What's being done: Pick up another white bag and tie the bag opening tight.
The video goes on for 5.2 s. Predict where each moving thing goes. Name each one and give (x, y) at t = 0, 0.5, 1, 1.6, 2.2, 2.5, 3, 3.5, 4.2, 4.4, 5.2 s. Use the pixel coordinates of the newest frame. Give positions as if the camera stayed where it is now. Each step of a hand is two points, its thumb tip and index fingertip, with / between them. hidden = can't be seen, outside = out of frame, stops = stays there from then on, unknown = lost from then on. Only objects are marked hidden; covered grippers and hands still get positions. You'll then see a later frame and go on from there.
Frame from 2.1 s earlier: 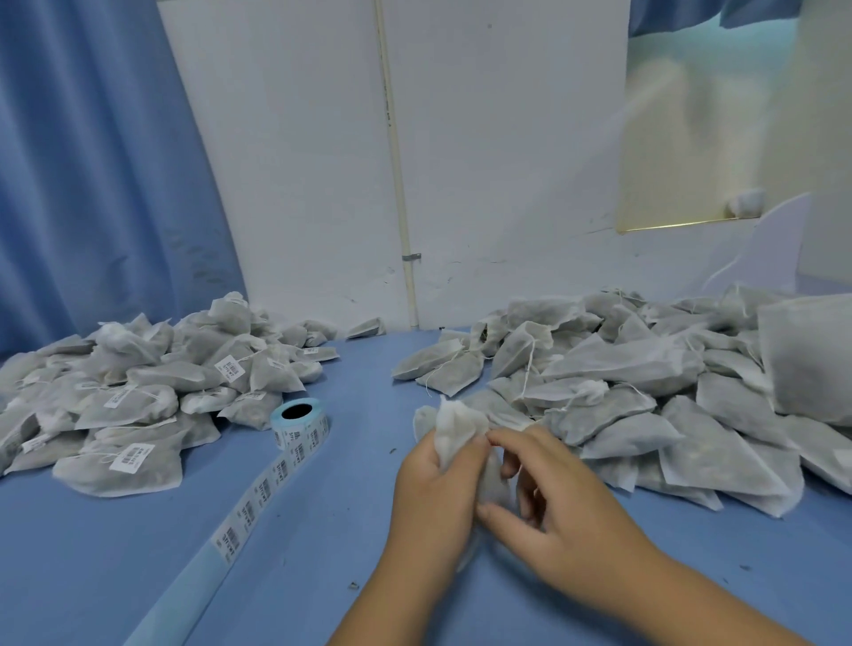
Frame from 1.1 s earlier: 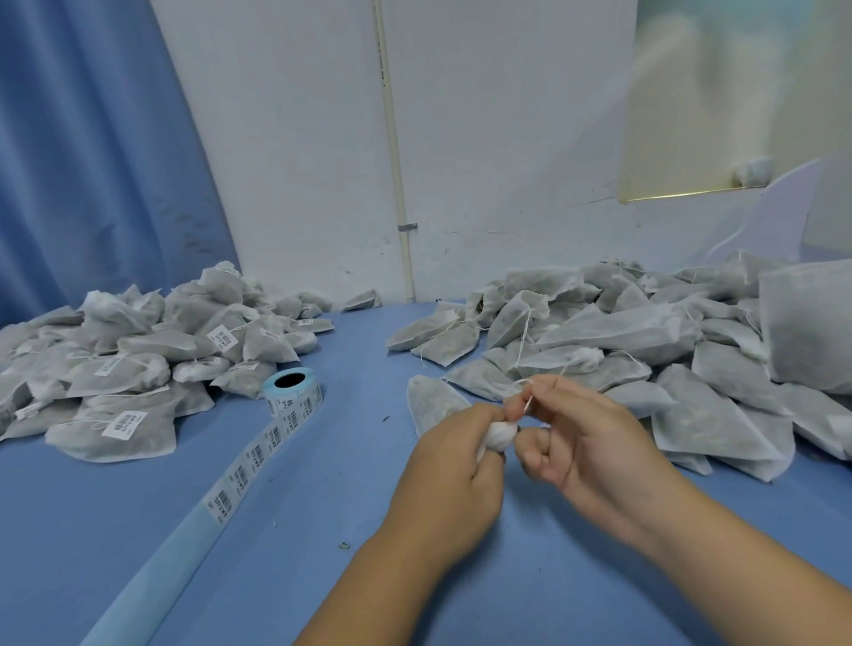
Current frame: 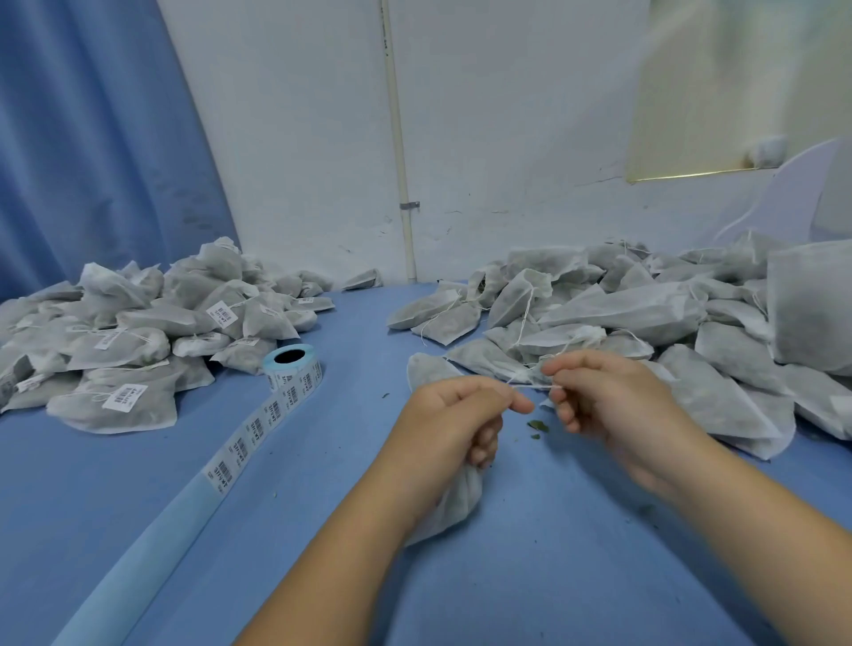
white drawstring bag: (455, 495) (460, 492) (469, 514) (471, 517) (435, 509) (450, 504) (433, 519) (427, 545) (423, 557) (420, 563) (421, 577)
left hand: (513, 396)/(535, 415) (472, 356)/(499, 374) (494, 405)/(491, 419) (483, 382)/(497, 408) (467, 361)/(489, 382) (480, 374)/(495, 398) (470, 394)/(483, 421) (487, 392)/(500, 431) (488, 401)/(486, 447) (488, 413)/(481, 456) (502, 422)/(498, 470)
right hand: (557, 382)/(541, 374) (526, 394)/(505, 399) (534, 394)/(511, 406) (526, 389)/(518, 372) (437, 475)/(474, 476) (460, 435)/(505, 472) (490, 400)/(485, 403) (507, 395)/(482, 389) (494, 418)/(478, 431) (494, 429)/(483, 444) (485, 450)/(504, 450)

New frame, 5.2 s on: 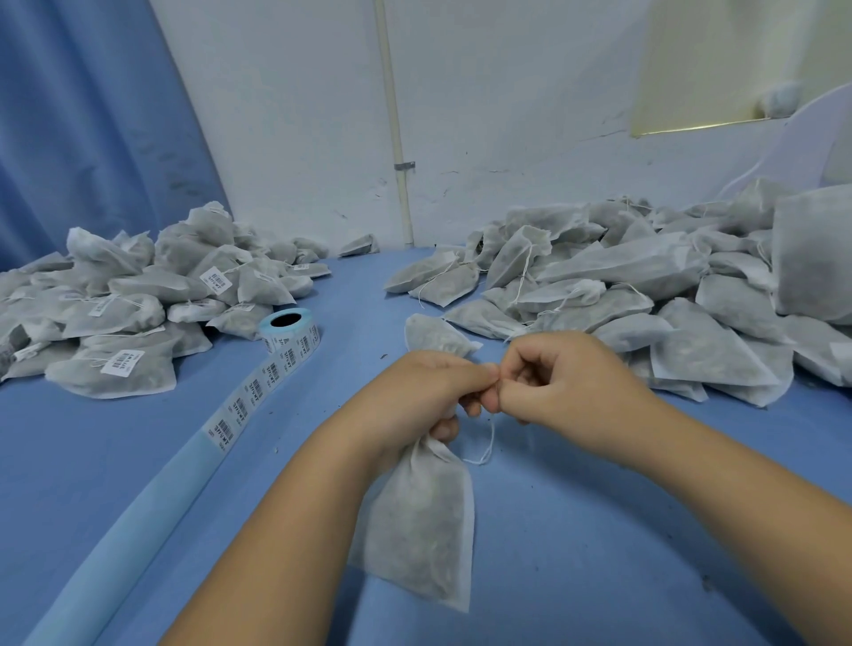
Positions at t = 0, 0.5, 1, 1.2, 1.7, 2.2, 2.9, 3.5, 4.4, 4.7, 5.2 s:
white drawstring bag: (419, 519) (421, 526) (445, 530) (453, 528) (464, 522) (442, 523) (437, 512) (439, 503) (448, 507) (448, 508) (443, 522)
left hand: (499, 373)/(494, 416) (506, 389)/(502, 410) (520, 401)/(513, 407) (526, 389)/(526, 397) (521, 382)/(501, 382) (511, 387)/(511, 402) (500, 371)/(505, 386) (496, 357)/(490, 377) (499, 357)/(494, 376) (505, 369)/(494, 387) (502, 382)/(504, 400)
right hand: (482, 400)/(501, 400) (498, 404)/(501, 409) (526, 396)/(520, 400) (530, 389)/(527, 391) (530, 386)/(533, 389) (519, 386)/(517, 391) (500, 372)/(503, 384) (518, 348)/(506, 350) (506, 365)/(490, 379) (500, 372)/(505, 388) (500, 379)/(504, 387)

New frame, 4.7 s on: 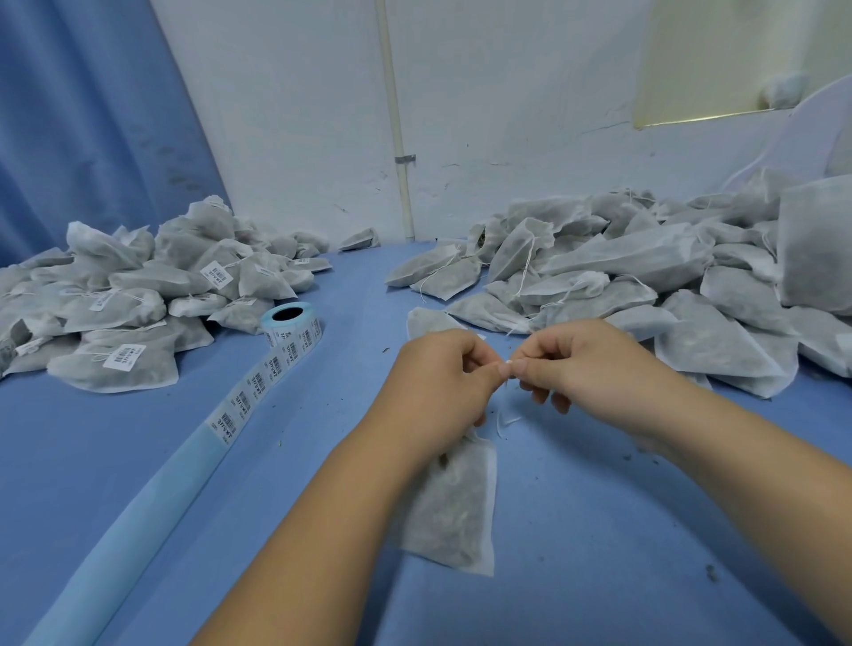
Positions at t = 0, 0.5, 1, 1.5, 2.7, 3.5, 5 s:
white drawstring bag: (453, 499) (448, 513) (456, 503) (457, 498) (430, 481) (466, 424) (460, 400)
left hand: (509, 361)/(498, 378) (507, 373)/(508, 392) (514, 374)/(514, 382) (511, 363)/(510, 373) (479, 348)/(475, 370) (480, 338)/(463, 369) (462, 357)/(476, 364)
right hand: (504, 364)/(510, 380) (504, 371)/(508, 378) (508, 362)/(505, 370) (513, 362)/(505, 363) (544, 335)/(546, 340) (520, 349)/(517, 351) (495, 390)/(491, 395)

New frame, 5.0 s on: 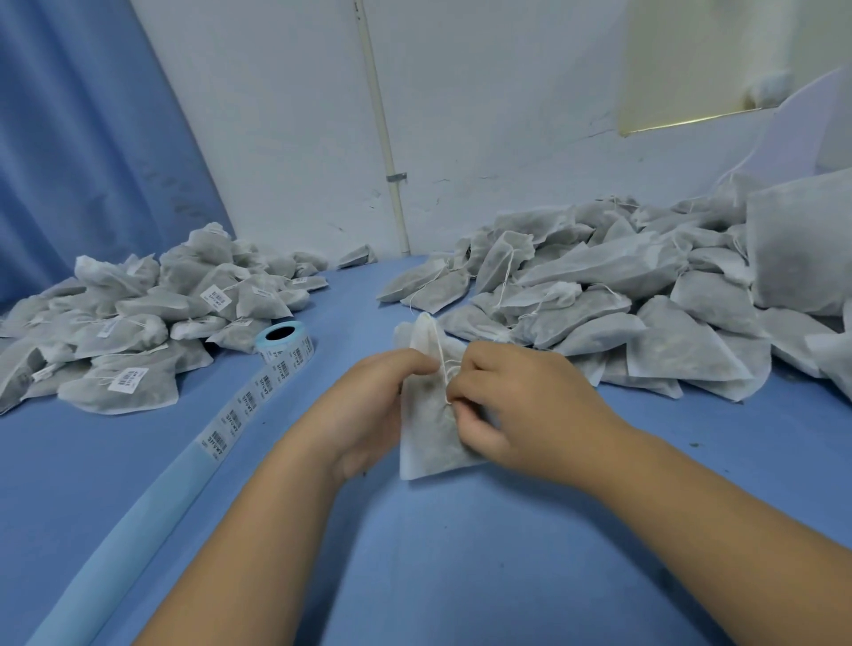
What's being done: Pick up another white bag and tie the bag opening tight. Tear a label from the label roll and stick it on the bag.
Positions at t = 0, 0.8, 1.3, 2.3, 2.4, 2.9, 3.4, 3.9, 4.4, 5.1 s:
white drawstring bag: (430, 413) (256, 426) (131, 387) (206, 416) (212, 413) (224, 412) (225, 410) (186, 400) (315, 351) (448, 407)
white barcode label: (214, 442) (214, 442) (214, 442) hidden hidden hidden (229, 445) (289, 415) (437, 368) (455, 359)
blue label roll with trailing strip: (249, 402) (249, 402) (249, 402) (219, 468) (220, 471) (230, 466) (230, 466) (236, 410) (242, 408) (250, 404)
left hand: (431, 372)/(450, 378) (241, 405)/(230, 341) (107, 394)/(138, 390) (200, 437)/(216, 444) (203, 436)/(216, 443) (210, 434)/(222, 443) (210, 435)/(224, 438) (178, 420)/(168, 445) (304, 324)/(325, 329) (441, 389)/(457, 355)
right hand: (458, 403)/(458, 407) (315, 466)/(276, 445) (246, 440)/(236, 423) (215, 453)/(211, 454) (216, 449)/(215, 450) (225, 442)/(230, 454) (235, 443)/(223, 463) (317, 414)/(310, 432) (458, 371)/(450, 383) (476, 361)/(466, 361)

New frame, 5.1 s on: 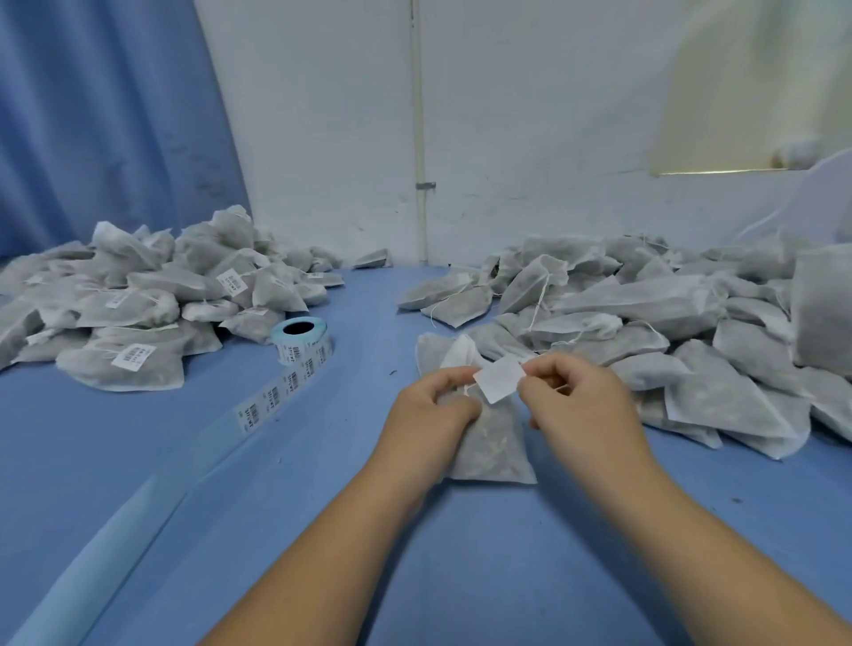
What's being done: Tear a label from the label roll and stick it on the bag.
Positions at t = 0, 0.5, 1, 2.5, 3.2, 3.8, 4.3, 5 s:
white drawstring bag: (485, 429) (489, 424) (496, 422) (467, 423) (507, 432) (483, 427) (445, 407) (156, 323)
white barcode label: (499, 380) (507, 381) (510, 383) hidden (490, 391) (480, 387) (435, 367) (153, 303)
left hand: (480, 410)/(498, 375) (465, 410)/(487, 359) (472, 409)/(494, 352) (458, 358)/(484, 378) (499, 395)/(496, 370) (469, 356)/(471, 380) (422, 361)/(442, 385) (155, 326)/(135, 351)
right hand: (521, 384)/(512, 383) (528, 385)/(518, 362) (528, 387)/(516, 356) (462, 441)/(452, 399) (489, 386)/(484, 381) (475, 389)/(463, 385) (443, 373)/(429, 368) (231, 336)/(233, 343)

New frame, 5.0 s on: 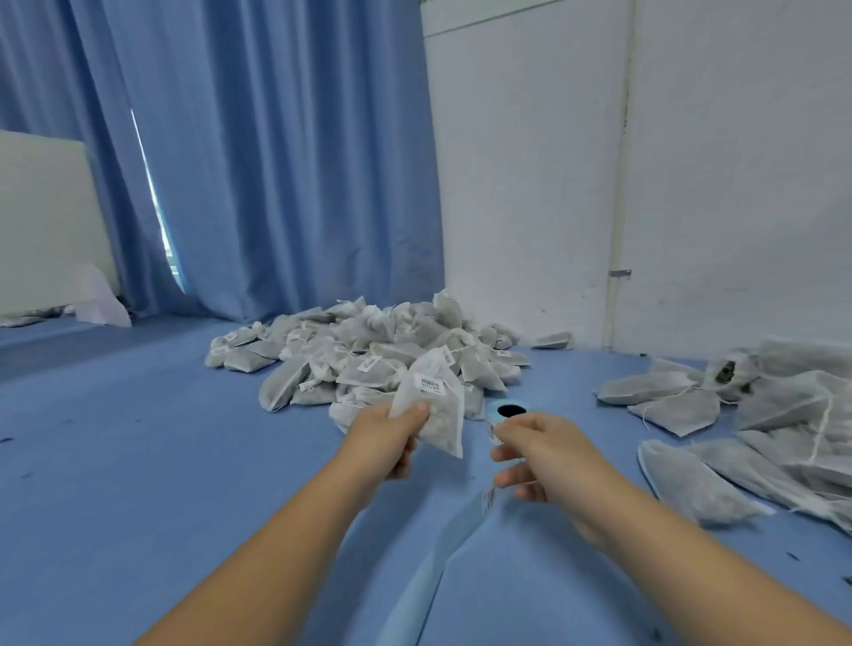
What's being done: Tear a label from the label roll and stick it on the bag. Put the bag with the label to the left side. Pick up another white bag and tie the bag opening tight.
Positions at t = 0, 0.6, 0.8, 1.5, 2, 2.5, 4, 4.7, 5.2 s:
white drawstring bag: (819, 413) (819, 413) (819, 413) (819, 413) (819, 413) outside outside outside outside
left hand: (427, 404)/(415, 425) (409, 427)/(408, 423) (400, 426)/(377, 416) (689, 493)/(711, 485) (737, 539)/(778, 544) (757, 550)/(800, 558) (825, 545)/(815, 511) (806, 570)/(832, 518) (848, 589)/(826, 528)
right hand: (497, 427)/(494, 432) (529, 441)/(523, 447) (542, 447)/(534, 454) (770, 535)/(755, 542) outside outside outside/(841, 566) outside outside

